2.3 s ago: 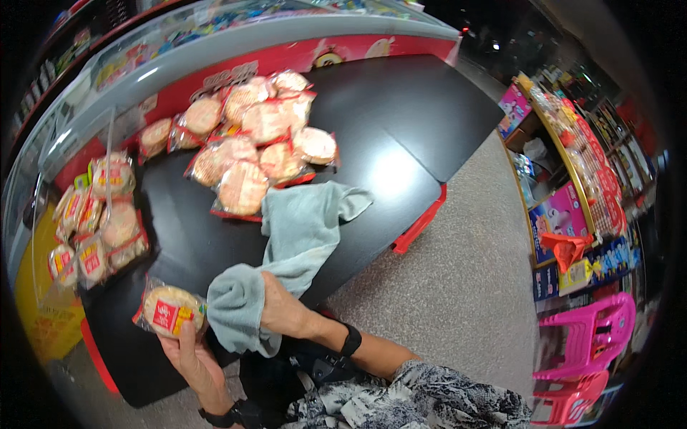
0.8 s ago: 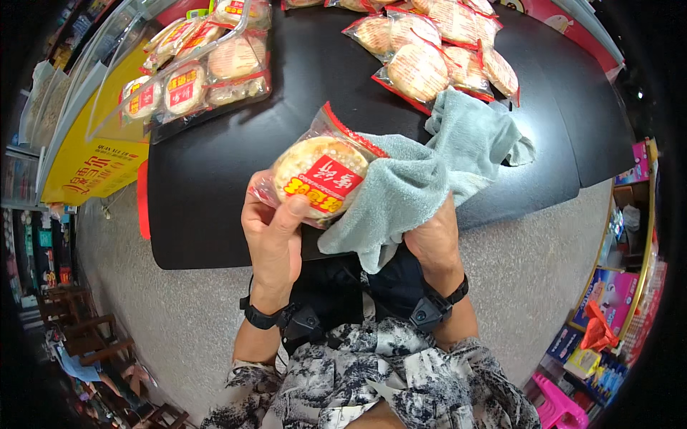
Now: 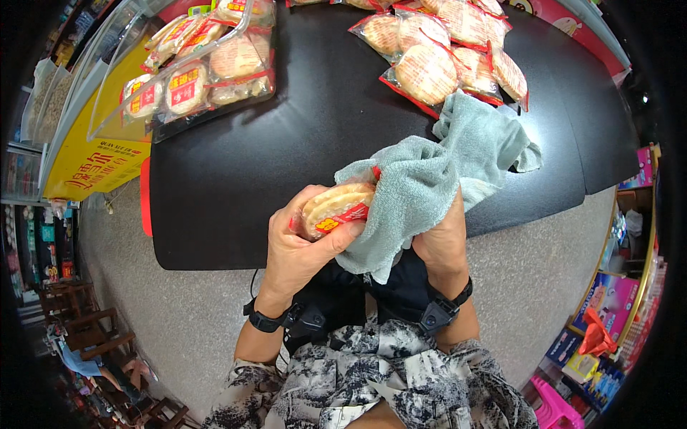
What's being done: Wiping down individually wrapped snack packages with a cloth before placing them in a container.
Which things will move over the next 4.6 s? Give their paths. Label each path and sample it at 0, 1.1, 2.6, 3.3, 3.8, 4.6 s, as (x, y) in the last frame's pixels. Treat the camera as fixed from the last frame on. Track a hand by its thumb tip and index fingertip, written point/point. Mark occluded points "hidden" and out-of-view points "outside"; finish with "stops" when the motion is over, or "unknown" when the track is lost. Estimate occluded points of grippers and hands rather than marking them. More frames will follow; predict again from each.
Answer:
grey-green cloth: (432, 177) (424, 184) (423, 189) (432, 173) (387, 192) (417, 185)
wrapped rice cracker pack: (338, 209) (314, 181) (336, 208) (326, 180) (302, 156) (321, 171)
left hand: (359, 226)/(346, 201) (298, 200)/(283, 167) (363, 233)/(356, 198) (299, 196)/(313, 167) (292, 194)/(324, 165) (287, 194)/(301, 157)
right hand: (399, 184)/(396, 159) (387, 188)/(385, 161) (367, 199)/(367, 175) (408, 171)/(410, 148) (327, 209)/(347, 154) (358, 205)/(371, 159)

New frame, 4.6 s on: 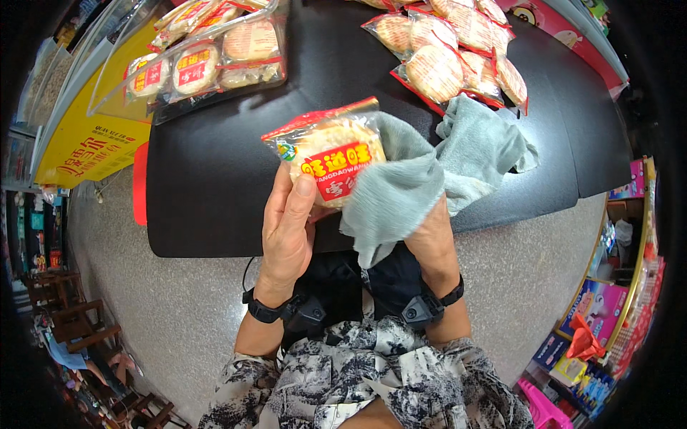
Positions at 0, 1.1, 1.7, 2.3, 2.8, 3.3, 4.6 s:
grey-green cloth: (427, 177) (406, 172) (417, 174) (426, 181) (442, 177) (437, 178) (465, 166)
wrapped rice cracker pack: (333, 159) (326, 154) (324, 157) (304, 176) (229, 41) (171, 56) (171, 56)
wrapped rice cracker pack: (434, 74) (434, 74) (434, 74) (434, 74) (434, 74) (434, 74) (376, 128)
left hand: (300, 178)/(314, 144) (323, 180)/(326, 141) (287, 175)/(301, 142) (279, 184)/(289, 149) (182, 61)/(186, 18) (144, 57)/(146, 26) (364, 152)/(362, 126)
right hand: (370, 194)/(382, 150) (345, 179)/(370, 129) (375, 192)/(384, 156) (369, 191)/(367, 172) (381, 181)/(370, 164) (377, 187)/(373, 161) (431, 199)/(448, 173)

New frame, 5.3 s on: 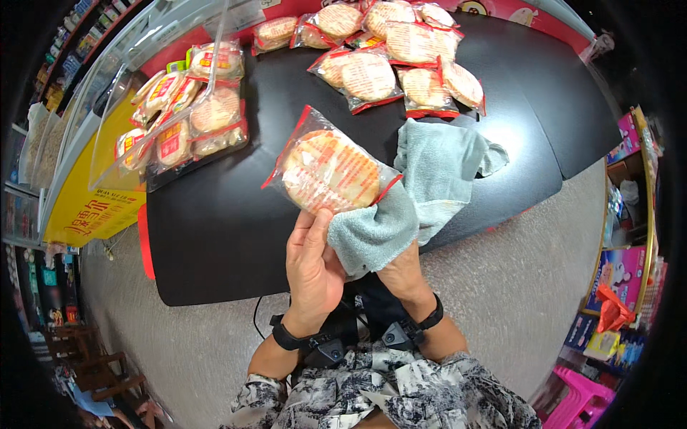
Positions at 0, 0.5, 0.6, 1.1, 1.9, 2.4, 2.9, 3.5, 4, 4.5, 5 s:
grey-green cloth: (413, 198) (417, 197) (411, 197) (418, 193) (432, 189) (401, 175) (360, 158) (435, 211) (419, 188) stops
wrapped rice cracker pack: (330, 174) (314, 190) (308, 194) (288, 189) (336, 194) (337, 189) (349, 203) (389, 185) (322, 207) (333, 223) (346, 231)
left hand: (315, 212)/(328, 190) (312, 229)/(317, 204) (309, 230)/(312, 206) (302, 231)/(302, 211) (347, 232)/(356, 244) (342, 224)/(336, 201) (373, 234)/(360, 179) (384, 223)/(373, 210) (343, 221)/(328, 191) (358, 236)/(347, 205) (369, 248)/(356, 220)
right hand: (339, 234)/(362, 179) (354, 214)/(353, 182) (357, 213)/(351, 179) (357, 206)/(355, 179) (400, 240)/(403, 215) (249, 223)/(238, 212) (222, 229)/(210, 221) (245, 221)/(228, 213) (390, 205)/(389, 180) (382, 209)/(381, 183) (393, 202)/(389, 178)

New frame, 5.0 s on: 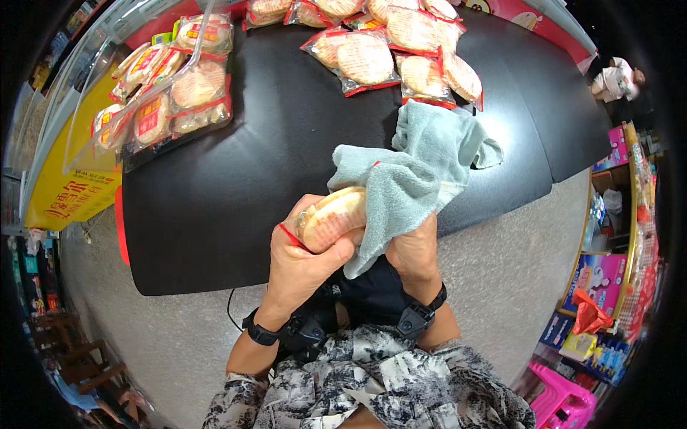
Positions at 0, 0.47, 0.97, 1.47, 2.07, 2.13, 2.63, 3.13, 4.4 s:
grey-green cloth: (413, 177) (409, 185) (403, 186) (402, 176) (416, 175) (416, 178) (409, 172) (406, 177) (406, 179)
wrapped rice cracker pack: (333, 219) (291, 180) (287, 191) (288, 206) (326, 210) (327, 210) (300, 191) (296, 201) (312, 228)
left hand: (357, 238)/(344, 208) (287, 205)/(275, 176) (314, 218)/(304, 188) (300, 230)/(290, 197) (344, 240)/(341, 210) (344, 238)/(340, 208) (291, 215)/(281, 188) (305, 218)/(286, 185) (338, 246)/(336, 214)
right hand: (386, 191)/(382, 165) (358, 215)/(368, 182) (350, 217)/(356, 184) (363, 215)/(367, 183) (358, 202)/(354, 189) (362, 199)/(356, 187) (364, 184)/(361, 163) (368, 184)/(362, 166) (360, 198)/(355, 181)

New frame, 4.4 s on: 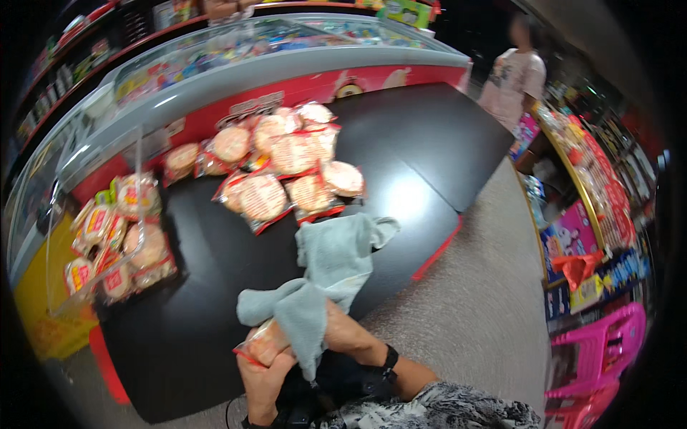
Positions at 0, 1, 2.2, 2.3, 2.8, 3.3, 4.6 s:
grey-green cloth: (320, 284) (330, 269) (336, 275) (322, 283) (312, 292) (317, 290) (326, 273)
wrapped rice cracker pack: (265, 343) (287, 316) (211, 313) (202, 304) (197, 303) (262, 308) (288, 313)
left hand: (290, 350)/(279, 328) (232, 328)/(283, 313) (221, 344)/(209, 318) (213, 338)/(214, 317) (212, 359)/(221, 327) (248, 341)/(260, 315) (274, 342)/(280, 319)
right hand: (290, 311)/(283, 299) (325, 280)/(313, 272) (330, 308)/(323, 271) (299, 346)/(291, 289) (258, 358)/(268, 286) (283, 331)/(286, 289) (304, 307)/(301, 287)

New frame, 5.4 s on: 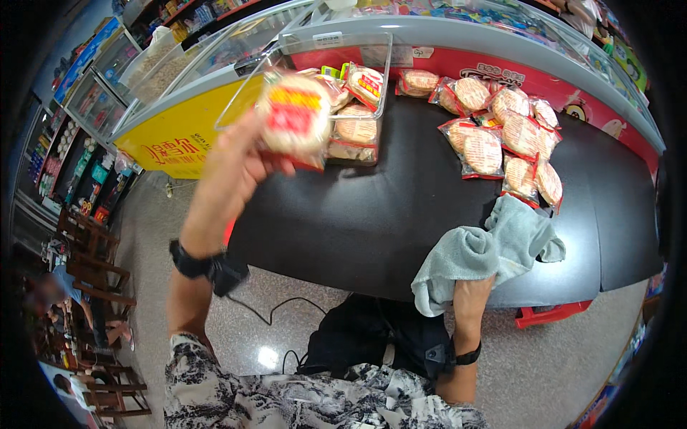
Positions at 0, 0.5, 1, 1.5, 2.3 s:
grey-green cloth: (483, 249) (488, 252) (490, 255) (556, 259) (542, 202)
wrapped rice cracker pack: (482, 151) (482, 151) (482, 151) (468, 161) (429, 190)
left hand: (257, 109)/(284, 111) (266, 97)/(279, 90) (473, 153)/(473, 136) (475, 178)/(485, 149) (377, 287)/(381, 251)
right hand: (456, 261)/(469, 240) (455, 263)/(470, 239) (455, 259)/(465, 242) (598, 255)/(588, 230) (582, 119)/(576, 121)

